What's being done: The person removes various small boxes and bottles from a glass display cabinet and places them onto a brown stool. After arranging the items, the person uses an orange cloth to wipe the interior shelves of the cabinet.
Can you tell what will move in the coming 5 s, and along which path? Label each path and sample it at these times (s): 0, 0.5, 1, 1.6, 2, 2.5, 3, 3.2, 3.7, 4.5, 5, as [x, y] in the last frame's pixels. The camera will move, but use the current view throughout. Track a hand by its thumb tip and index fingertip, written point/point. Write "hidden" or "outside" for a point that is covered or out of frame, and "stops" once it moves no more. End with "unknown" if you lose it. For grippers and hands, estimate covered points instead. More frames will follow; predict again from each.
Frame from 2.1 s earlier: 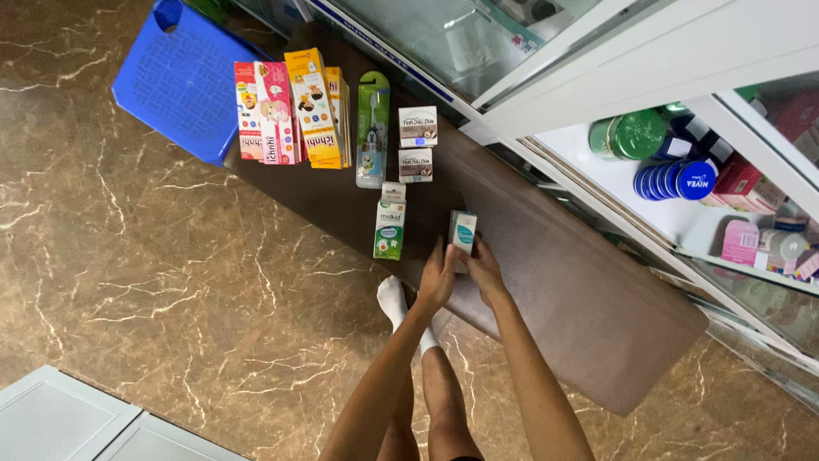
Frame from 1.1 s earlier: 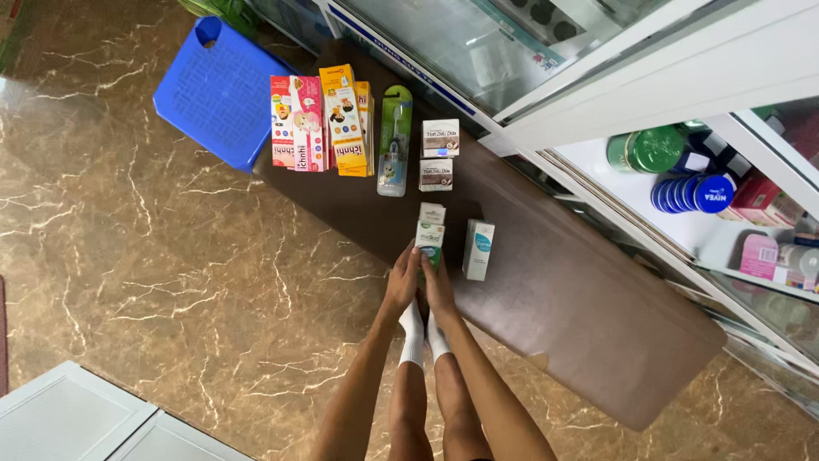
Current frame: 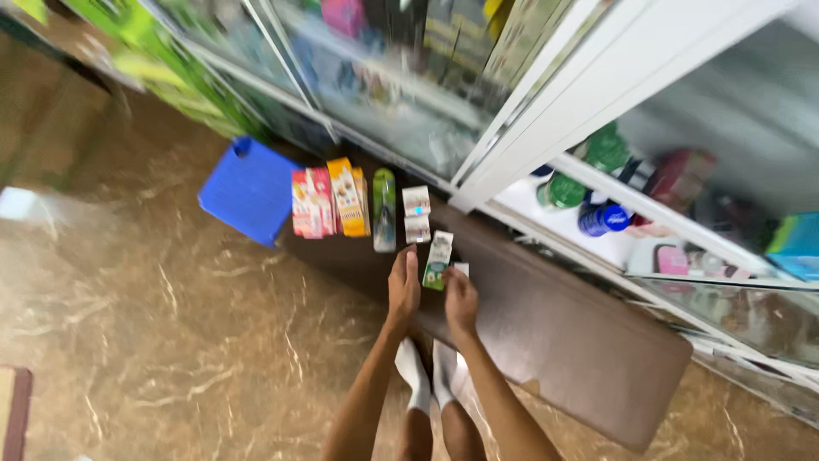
stack of blue Neutrogena boxes: [796, 246] [796, 246] [796, 246] [812, 263] outside outside [767, 265] [708, 290] [616, 343] [521, 281] [504, 253]
left hand: [409, 256]/[414, 248] [492, 246]/[511, 229] [684, 281]/[692, 266] [778, 287]/[793, 221] [812, 295]/outside outside/[818, 225] [771, 304]/[744, 237] [737, 330]/[700, 266] [629, 377]/[596, 319] [518, 301]/[508, 261] [496, 272]/[492, 240]
right hand: [452, 276]/[446, 269] [561, 258]/[567, 229] [774, 342]/[772, 310] outside outside outside [765, 332]/[755, 308] [731, 332]/[737, 282] [632, 372]/[618, 312] [528, 301]/[524, 270] [503, 271]/[510, 244]

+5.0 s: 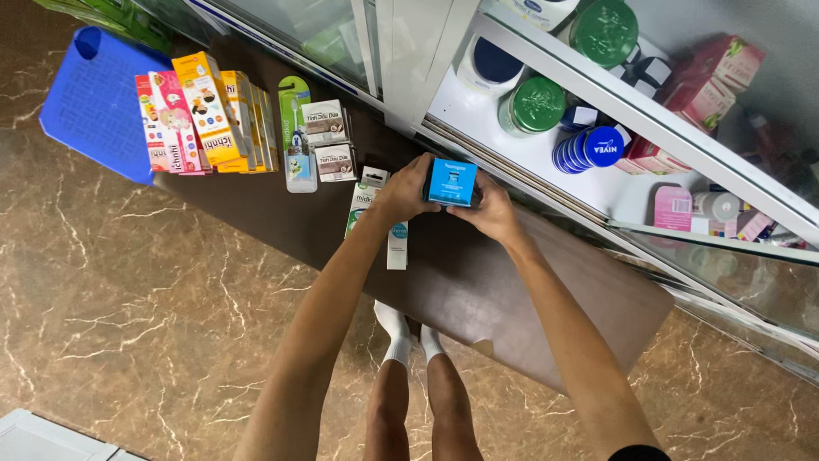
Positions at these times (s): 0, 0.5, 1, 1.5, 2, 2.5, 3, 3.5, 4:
stack of blue Neutrogena boxes: [450, 184] [447, 188] [435, 196] stops
left hand: [439, 213]/[434, 165] [437, 222]/[435, 149] [460, 199]/[445, 166] outside unknown
right hand: [448, 210]/[460, 170] [444, 221]/[471, 161] [508, 221]/[519, 167] outside outside outside outside outside unknown

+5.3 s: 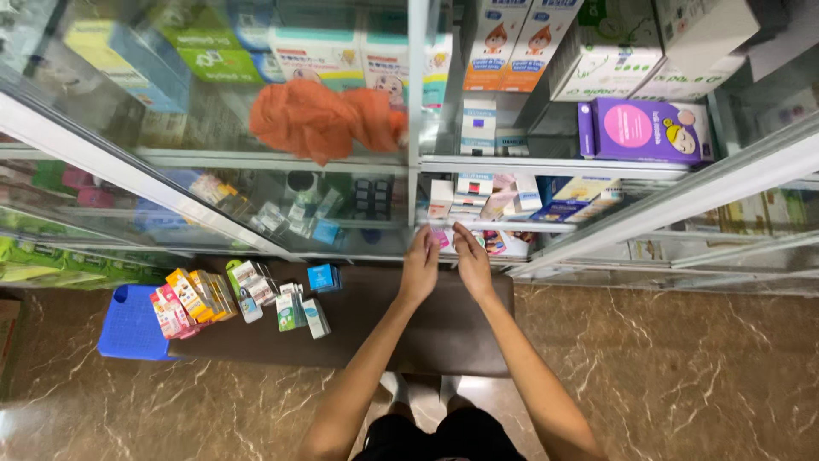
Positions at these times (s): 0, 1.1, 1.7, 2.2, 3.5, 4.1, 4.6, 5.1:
small white and pink box: [440, 199] [432, 230] [357, 297] [343, 285] stops
left hand: [436, 237]/[425, 221] [425, 249]/[414, 230] [355, 312]/[339, 292] [338, 300]/[328, 284] [336, 290]/[327, 279] [338, 286]/[334, 274] [412, 264]/[408, 246] [451, 227]/[435, 201]
right hand: [457, 236]/[455, 224] [435, 251]/[446, 215] [361, 309]/[360, 283] [344, 292]/[346, 273] [348, 283]/[355, 258] [362, 277]/[364, 264] [445, 254]/[451, 239] [461, 238]/[473, 213]

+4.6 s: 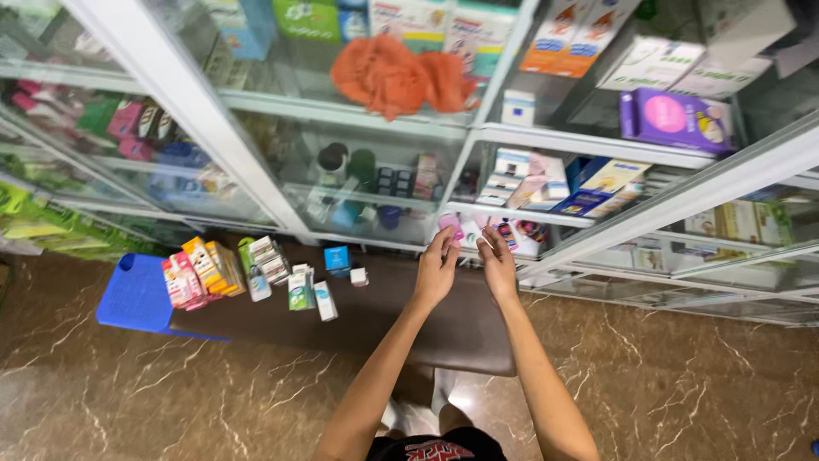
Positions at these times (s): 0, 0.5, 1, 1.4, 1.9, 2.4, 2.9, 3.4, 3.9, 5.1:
stack of white boxes with teal stripe: [505, 177] [501, 185] [500, 182] [498, 179] [500, 184] [501, 196] [464, 247] [397, 287] [372, 283] [372, 295]
left hand: [455, 245]/[450, 228] [490, 216]/[475, 190] [485, 222]/[477, 194] [477, 211]/[469, 199] [493, 176]/[493, 184] [500, 193]/[494, 206] [458, 246]/[454, 254] [385, 286]/[389, 292] [361, 284]/[360, 285] [366, 263]/[356, 255]
right hand: [482, 243]/[487, 230] [494, 231]/[505, 209] [492, 233]/[505, 208] [499, 226]/[501, 210] [523, 184]/[509, 190] [519, 198]/[507, 207] [479, 248]/[476, 253] [410, 287]/[408, 293] [382, 282]/[379, 287] [401, 262]/[402, 252]

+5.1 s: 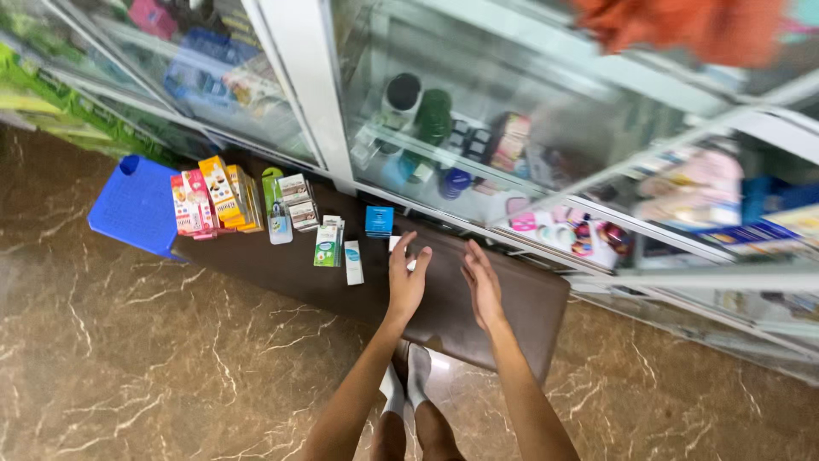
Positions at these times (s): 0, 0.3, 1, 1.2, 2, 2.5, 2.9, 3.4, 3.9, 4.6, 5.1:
stack of white boxes with teal stripe: [679, 167] [679, 167] [679, 167] [679, 167] [668, 194] [662, 186] [665, 184] [697, 194] [693, 222] [531, 302] [445, 308]
left hand: [428, 252]/[415, 235] [485, 280]/[481, 262] [667, 280]/[649, 255] [658, 236]/[637, 217] [630, 179]/[633, 175] [635, 189]/[629, 170] [616, 215]/[609, 186] [683, 179]/[654, 186] [692, 217]/[661, 223] [521, 298]/[519, 298] [432, 308]/[439, 309]
right hand: [473, 260]/[471, 242] [534, 283]/[531, 259] [677, 302]/[658, 275] [676, 279]/[656, 252] [649, 217]/[630, 203] [663, 217]/[635, 207] [702, 211]/[648, 206] [729, 191]/[667, 190] [710, 220]/[652, 216] [552, 298]/[528, 293] [463, 307]/[451, 306]

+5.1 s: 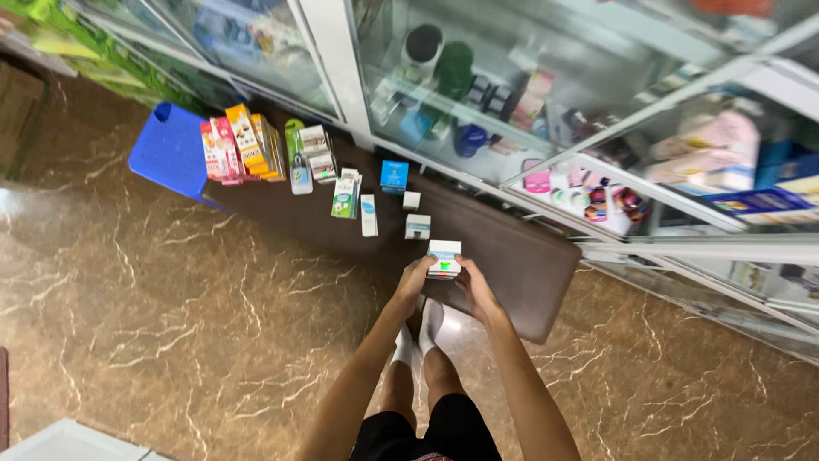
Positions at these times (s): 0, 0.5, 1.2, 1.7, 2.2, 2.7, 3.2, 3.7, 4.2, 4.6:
stack of white boxes with teal stripe: [444, 259] [422, 247] [421, 238] [417, 256] stops
stack of white boxes with teal stripe: [754, 48] [754, 48] [754, 48] [754, 48] [754, 48] [754, 48] [754, 48] [735, 64] [731, 84] [715, 138]
left hand: [431, 258]/[439, 261] [413, 250]/[411, 244] [412, 238]/[402, 229] [421, 208]/[412, 196] [496, 201]/[488, 175] [637, 194]/[626, 170] [635, 103]/[622, 97] [632, 95]/[637, 84] [657, 90]/[633, 94] [658, 115]/[629, 129]
right hand: [461, 259]/[451, 260] [437, 251]/[430, 250] [433, 238]/[431, 231] [454, 216]/[452, 202] [528, 207]/[521, 182] [649, 199]/[633, 175] [655, 133]/[617, 120] [641, 99]/[659, 107] [668, 117]/[654, 114] [680, 120]/[645, 118]

